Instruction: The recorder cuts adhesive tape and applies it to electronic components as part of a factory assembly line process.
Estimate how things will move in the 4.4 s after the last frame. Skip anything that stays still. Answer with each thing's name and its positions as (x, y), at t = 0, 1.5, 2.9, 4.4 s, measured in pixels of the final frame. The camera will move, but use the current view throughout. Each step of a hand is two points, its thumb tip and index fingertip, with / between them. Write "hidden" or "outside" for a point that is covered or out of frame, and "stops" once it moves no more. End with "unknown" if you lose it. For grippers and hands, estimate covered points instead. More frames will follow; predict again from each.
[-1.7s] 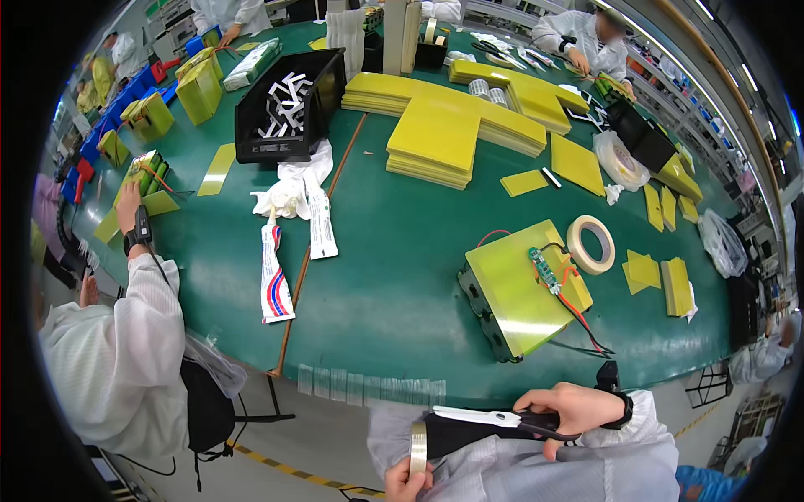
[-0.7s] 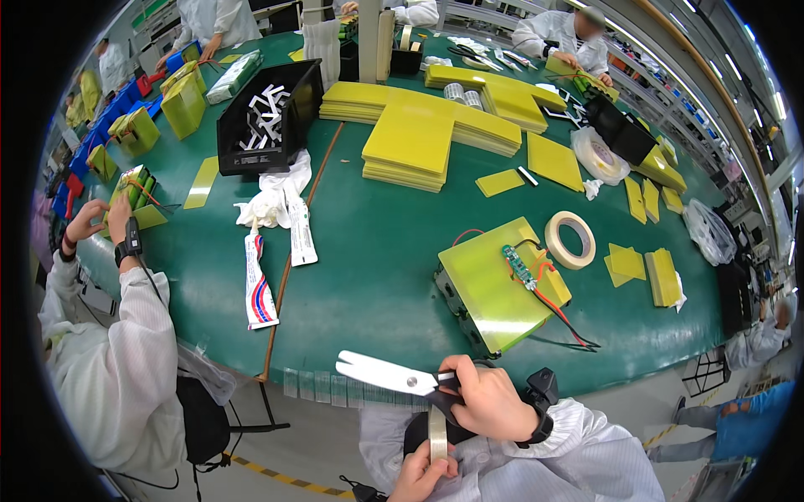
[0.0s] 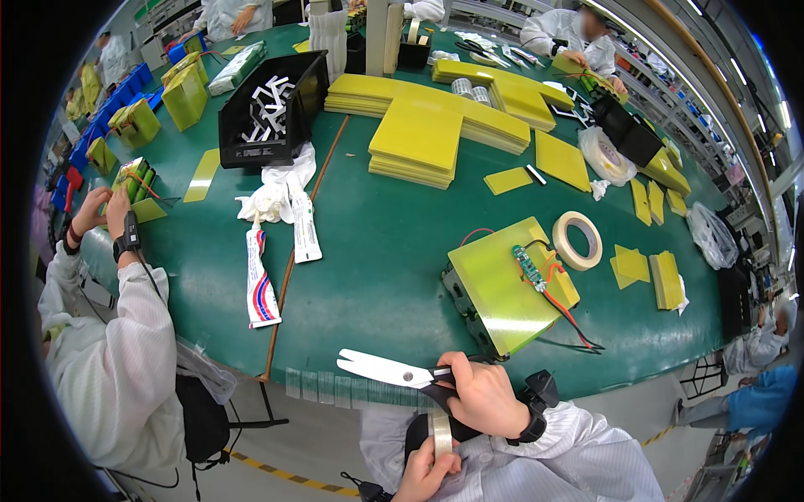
scissors with white blades and black handles: (410, 376) (496, 415) (503, 423) (428, 373)
cream roll of filament tape: (441, 437) (437, 438) (422, 459) (454, 428)
left hand: (449, 452)/(453, 449) (443, 450)/(448, 446) (427, 474)/(433, 475) (468, 446)/(467, 438)
right hand: (444, 388)/(446, 363) (523, 444)/(521, 410) (526, 446)/(524, 409) (460, 385)/(460, 360)

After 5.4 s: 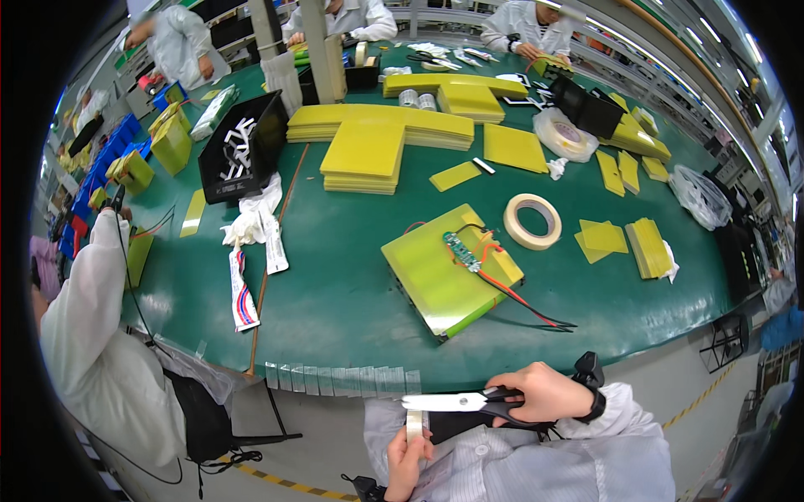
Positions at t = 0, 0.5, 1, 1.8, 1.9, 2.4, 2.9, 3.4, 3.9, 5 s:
scissors with white blades and black handles: (470, 402) (487, 396) (481, 398) (465, 390) (463, 388) (465, 381) (440, 418) (443, 341) (403, 320) (205, 295)
cream roll of filament tape: (415, 428) (412, 421) (410, 419) (409, 415) (410, 414) (409, 408) (356, 462) (306, 298) (311, 291) (311, 291)
left hand: (421, 436)/(428, 439) (418, 433)/(423, 430) (411, 426)/(419, 426) (410, 423)/(419, 422) (411, 423)/(419, 423) (410, 418)/(419, 415) (357, 483)/(353, 479) (335, 322)/(324, 314) (403, 373)/(406, 368) (208, 370)/(187, 355)
right hand: (496, 421)/(492, 389) (514, 429)/(510, 389) (505, 429)/(510, 397) (478, 416)/(501, 388) (481, 417)/(492, 386) (482, 407)/(495, 380) (485, 427)/(464, 399) (478, 358)/(465, 334) (427, 376)/(413, 350) (586, 388)/(572, 396)

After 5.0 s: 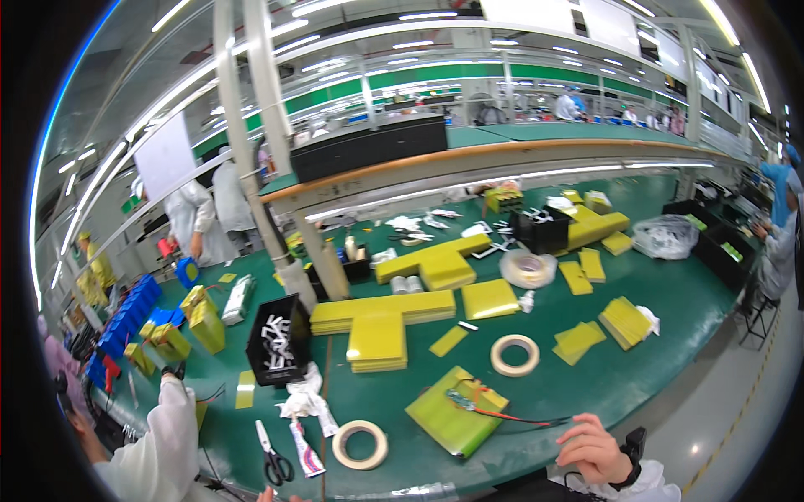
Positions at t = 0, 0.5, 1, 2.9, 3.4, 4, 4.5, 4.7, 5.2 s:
yellow-green battery pack with circuit board and wires: (456, 412) (456, 412) (452, 416) (513, 414) (519, 403) stops
left hand: (295, 496)/(278, 487) (458, 465)/(445, 453) (453, 466)/(426, 450) outside/(514, 469) (514, 470)/(509, 462) (526, 467)/(513, 446) stops
right hand: (575, 456)/(561, 464) (652, 444)/(660, 448) (613, 447)/(638, 437) (544, 424)/(542, 385) (530, 406)/(530, 399) stops

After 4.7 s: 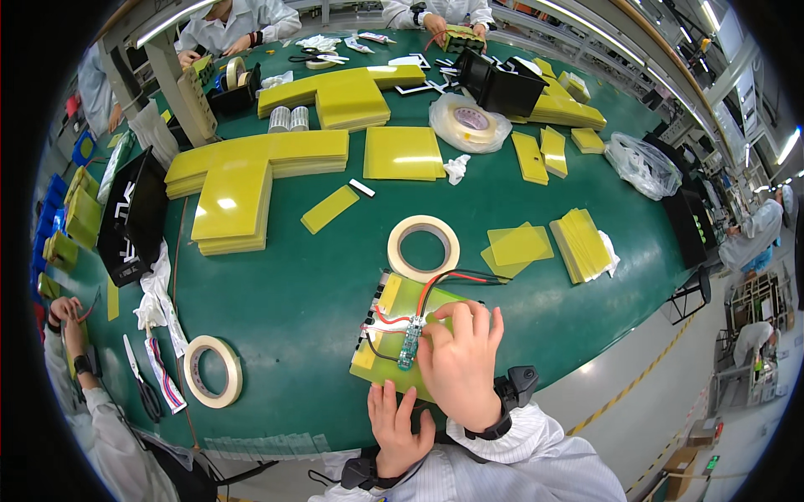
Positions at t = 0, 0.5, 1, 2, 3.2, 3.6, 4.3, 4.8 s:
yellow-green battery pack with circuit board and wires: (413, 338) (413, 338) (413, 338) (413, 338) (429, 332) (438, 327) stops
right hand: (429, 341)/(432, 333) (430, 340)/(437, 335) (435, 334)/(440, 329) (431, 339)/(436, 335) (466, 369)/(514, 334) (451, 375)/(461, 369) (436, 372)/(440, 367) (454, 364)/(458, 359)

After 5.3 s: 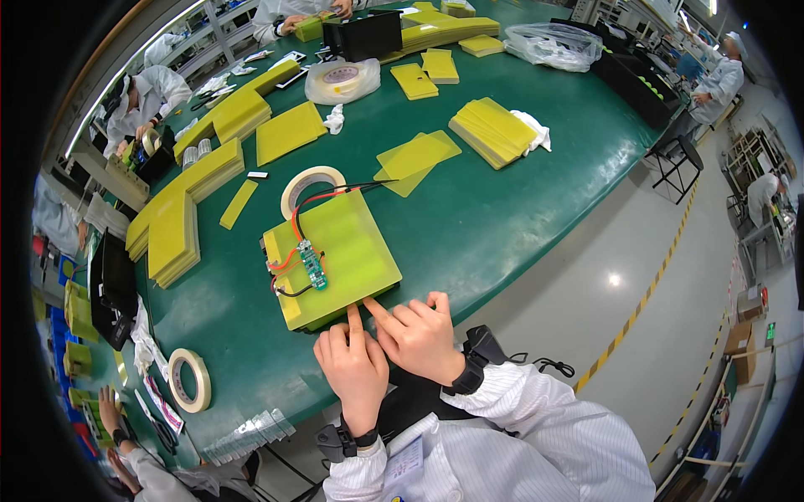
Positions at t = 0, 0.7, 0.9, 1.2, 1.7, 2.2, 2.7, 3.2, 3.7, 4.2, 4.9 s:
short strip of translucent tape: hidden (289, 419) (289, 419) (283, 420) (274, 423) (274, 403) (257, 374) (372, 377) (390, 345) (381, 320) (382, 323)
left hand: (364, 337)/(351, 304) (387, 331)/(364, 295) (364, 352)/(337, 314) (382, 326)/(371, 288) (378, 330)/(365, 299) (378, 327)/(362, 295) (376, 321)/(364, 292) (378, 330)/(362, 300) (371, 335)/(356, 305) stops
right hand: (381, 324)/(368, 299) (389, 336)/(371, 315) (320, 411)/(302, 406) (314, 420)/(292, 418) (300, 420)/(299, 417) (286, 403)/(281, 396) (262, 377)/(269, 371) (384, 385)/(379, 372) (410, 384)/(392, 350) (401, 326)/(382, 301) (396, 324)/(391, 316)

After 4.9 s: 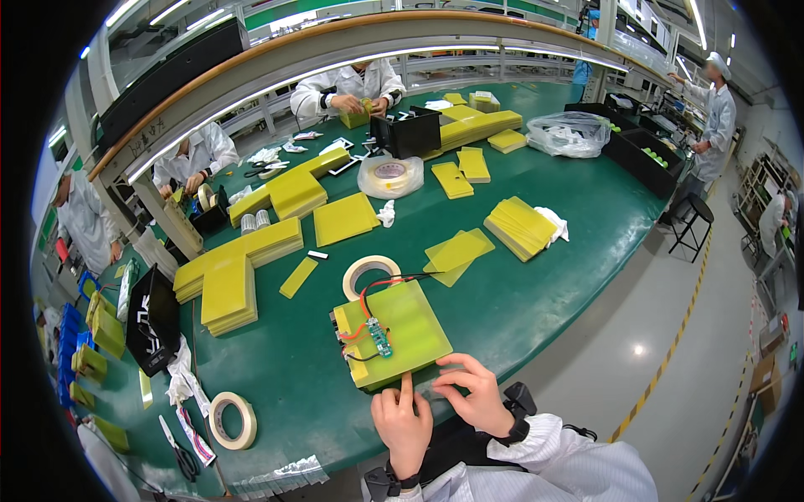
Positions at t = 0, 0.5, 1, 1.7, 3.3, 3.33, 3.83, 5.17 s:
short strip of translucent tape: (430, 388) (420, 384) (423, 378) stops
right hand: (440, 389)/(437, 382) (427, 383)/(422, 377) (430, 373)/(451, 353) (419, 364)/(442, 349) (427, 383)/(420, 370) (428, 382)/(420, 370) (431, 375)/(430, 364) (432, 388)/(428, 381)

